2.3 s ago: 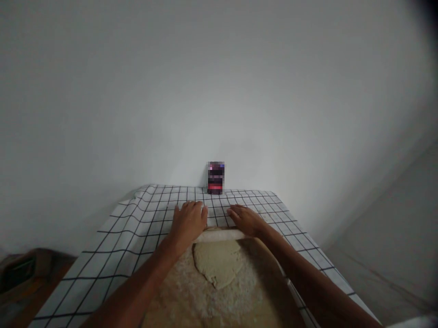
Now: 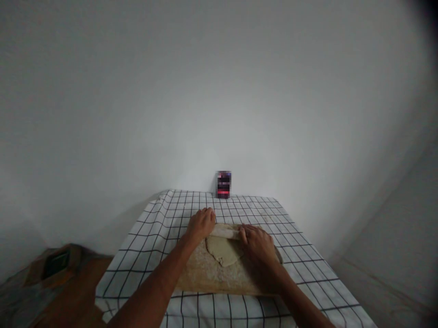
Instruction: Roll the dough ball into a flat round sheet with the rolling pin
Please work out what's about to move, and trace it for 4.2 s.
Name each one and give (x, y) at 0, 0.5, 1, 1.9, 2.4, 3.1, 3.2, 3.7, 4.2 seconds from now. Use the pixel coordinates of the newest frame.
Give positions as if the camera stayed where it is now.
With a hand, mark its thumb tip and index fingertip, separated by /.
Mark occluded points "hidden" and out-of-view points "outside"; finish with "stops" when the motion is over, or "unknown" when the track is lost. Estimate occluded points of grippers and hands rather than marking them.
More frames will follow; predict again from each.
wooden rolling pin: (227, 232) (223, 243) (264, 220) (269, 225) (268, 224) (238, 229) (228, 242) (232, 234) (229, 228)
pale round dough: (224, 248) (222, 246) (223, 243) (228, 250) (225, 237) (226, 237) (225, 238) stops
left hand: (212, 216)/(214, 217) (209, 229)/(215, 230) (224, 248)/(222, 229) (242, 305)/(245, 260) (240, 277)/(242, 243) (201, 217)/(204, 212) (211, 219)/(214, 215) (222, 221)/(224, 214) (219, 213)/(217, 211)
right hand: (242, 229)/(240, 235) (236, 247)/(236, 238) (273, 238)/(266, 237) (276, 239)/(270, 240) (273, 241)/(269, 241) (254, 244)/(252, 241) (245, 249)/(244, 249) (246, 222)/(246, 227) unknown

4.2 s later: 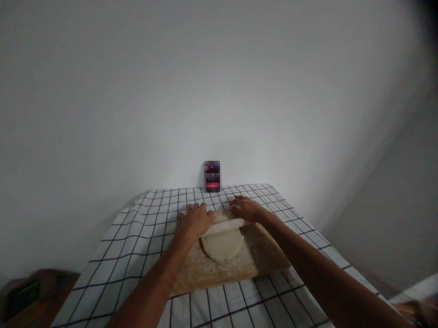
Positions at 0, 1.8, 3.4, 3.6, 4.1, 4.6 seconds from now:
wooden rolling pin: (222, 227) (220, 231) (218, 215) (217, 215) (220, 223) (218, 238)
left hand: (209, 212)/(207, 209) (207, 215)/(206, 210) (207, 195)/(203, 202) (207, 197)/(204, 204) (205, 211)/(206, 210) (200, 242)/(204, 225)

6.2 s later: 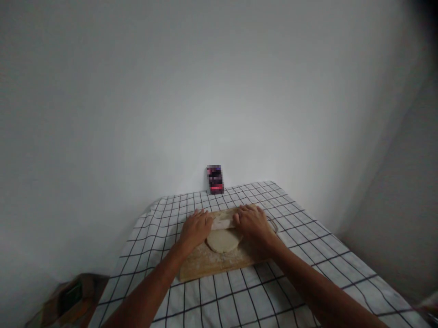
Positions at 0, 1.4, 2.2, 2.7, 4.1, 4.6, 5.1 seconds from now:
wooden rolling pin: (223, 224) (229, 231) (227, 230) (225, 230) (218, 232) (222, 228) (226, 225)
left hand: (208, 219)/(211, 219) (218, 228)/(217, 219) (222, 229)/(218, 219) (213, 218)/(214, 219) unknown
right hand: (236, 215)/(237, 220) (240, 215)/(236, 215) (232, 208)/(230, 211) (238, 216)/(234, 216) (230, 217)/(231, 218) unknown

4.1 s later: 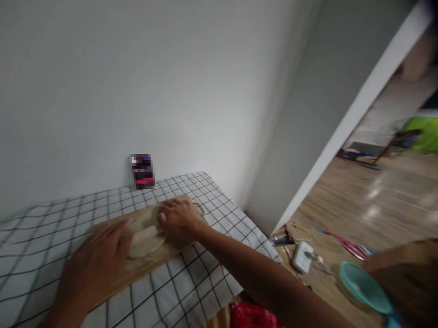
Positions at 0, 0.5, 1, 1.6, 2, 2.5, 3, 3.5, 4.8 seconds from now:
wooden rolling pin: (142, 236) (149, 230) (154, 226) (148, 238) (150, 233) (150, 231) (150, 252) (153, 238) (158, 233)
pale round dough: (144, 240) (150, 238) (156, 237) (149, 241) (151, 240) stops

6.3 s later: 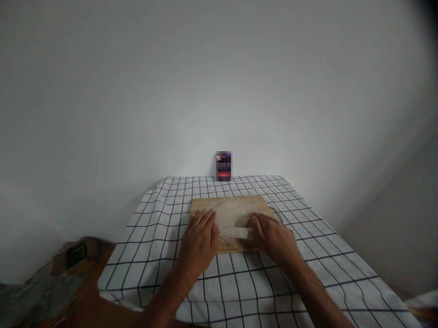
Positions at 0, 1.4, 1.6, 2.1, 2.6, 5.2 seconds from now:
wooden rolling pin: (233, 232) (230, 213) (229, 215) (230, 221) (230, 220) (227, 207)
left hand: (216, 225)/(218, 213) (215, 199)/(217, 202) (215, 203)/(217, 202) (215, 210)/(219, 205) (216, 210)/(218, 205) (219, 194)/(217, 194)
right hand: (254, 217)/(249, 220) (239, 195)/(239, 195) (239, 196)/(240, 201) (242, 205)/(242, 208) (241, 205)/(241, 210) unknown

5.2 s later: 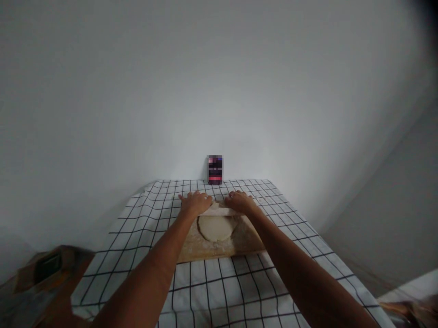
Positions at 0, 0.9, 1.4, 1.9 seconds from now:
wooden rolling pin: (218, 211) (219, 226) (218, 234) (218, 224)
left hand: (209, 198)/(208, 199) (208, 221)/(207, 212) (207, 235)/(204, 219) (208, 219)/(204, 210)

